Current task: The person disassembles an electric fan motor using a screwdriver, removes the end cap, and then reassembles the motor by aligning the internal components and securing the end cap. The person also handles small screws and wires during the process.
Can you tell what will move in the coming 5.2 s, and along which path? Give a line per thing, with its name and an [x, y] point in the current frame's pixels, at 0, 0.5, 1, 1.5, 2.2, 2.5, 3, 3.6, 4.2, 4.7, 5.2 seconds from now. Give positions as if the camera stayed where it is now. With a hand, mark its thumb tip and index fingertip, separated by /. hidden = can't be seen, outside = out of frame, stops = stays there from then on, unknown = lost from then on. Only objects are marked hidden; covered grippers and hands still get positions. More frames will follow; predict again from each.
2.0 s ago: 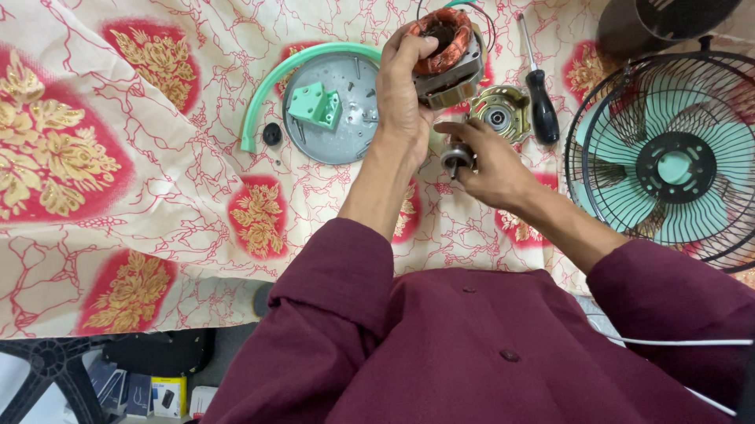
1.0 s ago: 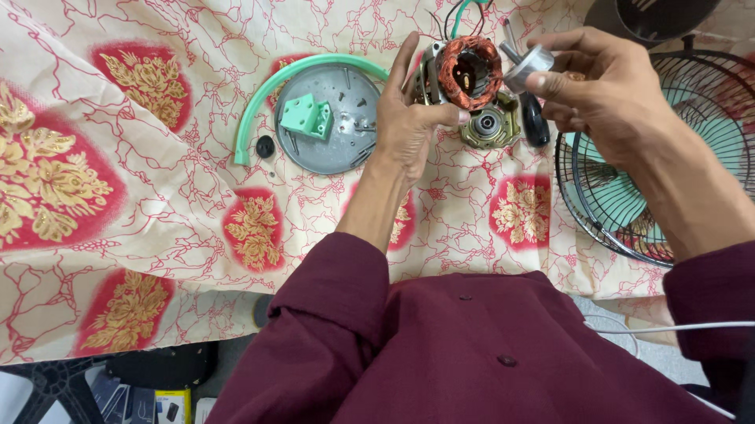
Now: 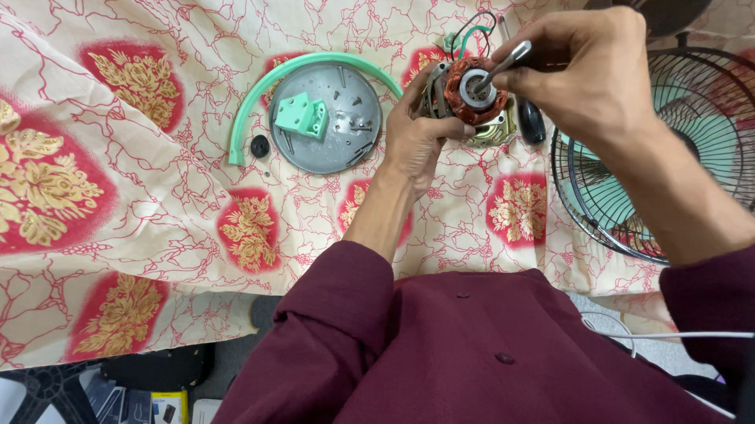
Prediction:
motor stator with copper windings: [462, 93] [476, 87] [469, 94] [456, 63] [466, 75] [471, 68] [471, 78] [506, 59] [482, 68] [455, 99] [427, 92]
rotor with steel shaft: [479, 87] [502, 85] [492, 87] [485, 61] [486, 76] [496, 68] hidden hidden [446, 57] [476, 96] [432, 91]
brass-colored motor end cap: [491, 130] [491, 130] [491, 130] [491, 130] [491, 130] [491, 130] [491, 130] [491, 130] [491, 130] [491, 130] [474, 121]
left hand: [466, 133]/[439, 65] [478, 132]/[460, 54] [468, 135]/[445, 55] [469, 112]/[428, 34] [471, 120]/[440, 40] [479, 118]/[447, 33] [481, 116]/[451, 28] [491, 107]/[513, 36] [496, 98]/[446, 25] [410, 65]/[461, 65] [371, 67]/[429, 61]
right hand: [500, 73]/[499, 51] [498, 79]/[528, 74] [489, 62]/[515, 81] [542, 21]/[548, 43] [495, 60]/[514, 61] [514, 51]/[527, 60] [512, 88]/[519, 97] [529, 92]/[509, 92] [525, 83]/[514, 106] [478, 96]/[486, 95] [480, 158]/[479, 90]

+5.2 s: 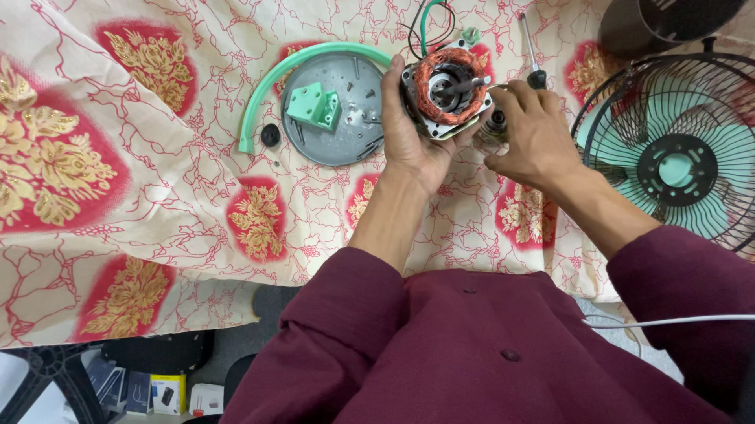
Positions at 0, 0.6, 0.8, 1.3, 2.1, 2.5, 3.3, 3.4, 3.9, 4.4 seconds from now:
motor stator with copper windings: [446, 91] [446, 92] [444, 98] [461, 104] [461, 106] [462, 105] [459, 112] stops
rotor with steel shaft: [451, 90] [453, 87] [455, 90] [482, 97] [483, 96] [482, 102] [526, 98] stops
brass-colored motor end cap: [495, 122] [529, 92] [578, 68] [539, 72] [538, 87] [539, 81] [513, 96] [512, 98] [500, 102] [498, 103]
left hand: [391, 63]/[450, 59] [392, 68]/[445, 65] [395, 69]/[444, 65] [428, 68]/[460, 68] [426, 69]/[463, 68] [428, 73]/[465, 70] [437, 75]/[464, 81] [438, 76]/[465, 82] [443, 75]/[472, 80] [442, 74]/[476, 79]
right hand: [494, 160]/[497, 90] [501, 129]/[549, 44] [560, 85]/[580, 49] [552, 84]/[560, 50] [499, 134]/[558, 57] [502, 129]/[559, 53] [496, 149]/[523, 51] [500, 150]/[521, 54] [487, 148]/[508, 60] [489, 151]/[503, 61]

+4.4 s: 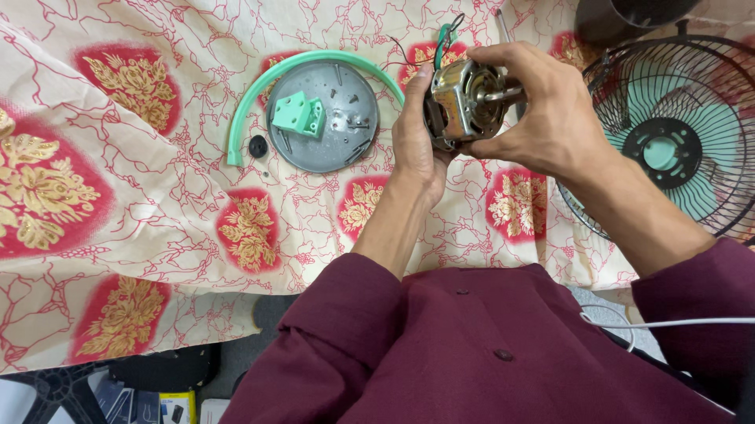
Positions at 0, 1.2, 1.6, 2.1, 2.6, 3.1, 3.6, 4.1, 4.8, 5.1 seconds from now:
motor stator with copper windings: [439, 113] [501, 125] [500, 121] [462, 101] [466, 114] [450, 121] [448, 122] [461, 133] stops
rotor with steel shaft: [500, 94] [518, 148] [527, 135] [510, 131] [512, 127] [420, 131] [495, 124] [507, 132] stops
brass-colored motor end cap: [471, 100] [513, 131] [520, 125] [489, 112] [492, 121] [479, 119] [474, 120] [485, 130] stops
left hand: [418, 72]/[453, 74] [503, 123]/[487, 96] [508, 160]/[477, 102] [490, 139]/[457, 87] [499, 144]/[436, 105] [480, 146]/[434, 113] [472, 145]/[429, 111] [368, 127]/[367, 114] [361, 137]/[367, 130] [370, 135]/[371, 126]
right hand: [470, 146]/[477, 55] [514, 163]/[512, 127] [525, 149]/[520, 118] [542, 129]/[531, 93] [502, 139]/[507, 114] [484, 146]/[486, 114] [479, 152]/[483, 114] [515, 145]/[525, 110] [525, 143]/[533, 111] [530, 138]/[534, 109]

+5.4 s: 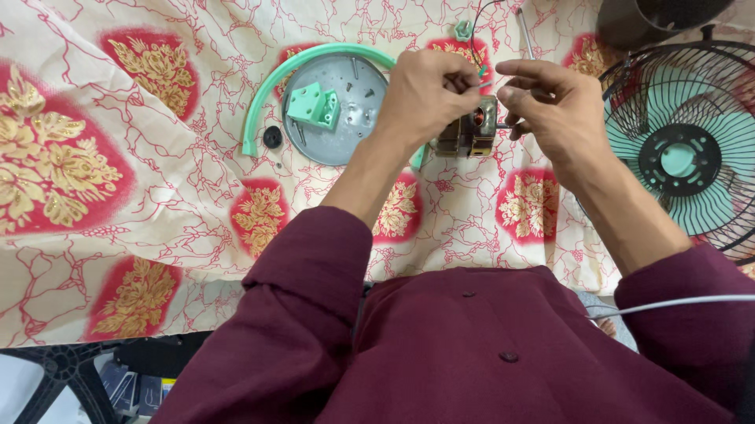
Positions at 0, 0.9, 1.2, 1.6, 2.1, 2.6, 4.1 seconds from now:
left hand: [472, 92]/[470, 81] [440, 81]/[440, 71] [444, 80]/[439, 73] [442, 82]/[435, 77] [442, 80]/[430, 71] [439, 80]/[424, 76] [446, 89]/[429, 81]
right hand: [504, 96]/[502, 78] [500, 89]/[504, 83] [491, 87]/[492, 79] [482, 87]/[479, 72] [473, 94]/[473, 80] stops

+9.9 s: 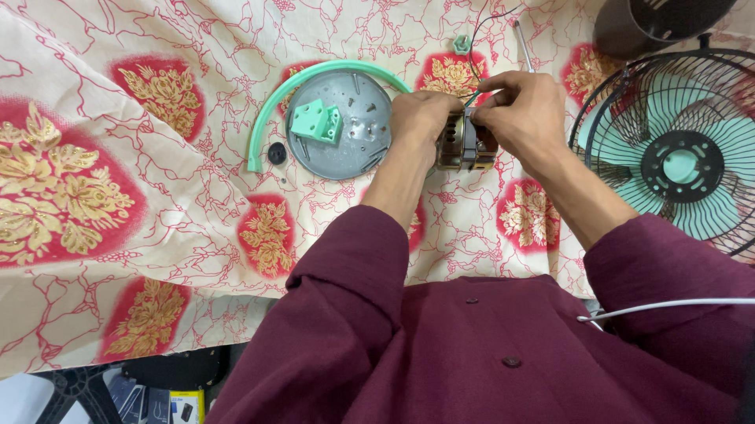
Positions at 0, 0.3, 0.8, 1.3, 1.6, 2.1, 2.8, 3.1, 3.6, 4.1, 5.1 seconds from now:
left hand: [457, 105]/[453, 106] [457, 96]/[454, 100] [457, 102]/[454, 101] [463, 102]/[461, 95] [457, 102]/[455, 103] [456, 101]/[455, 107] [460, 101]/[461, 94] [460, 104]/[464, 97] [462, 101]/[462, 93] [460, 102]/[460, 92] [436, 93]/[435, 85]

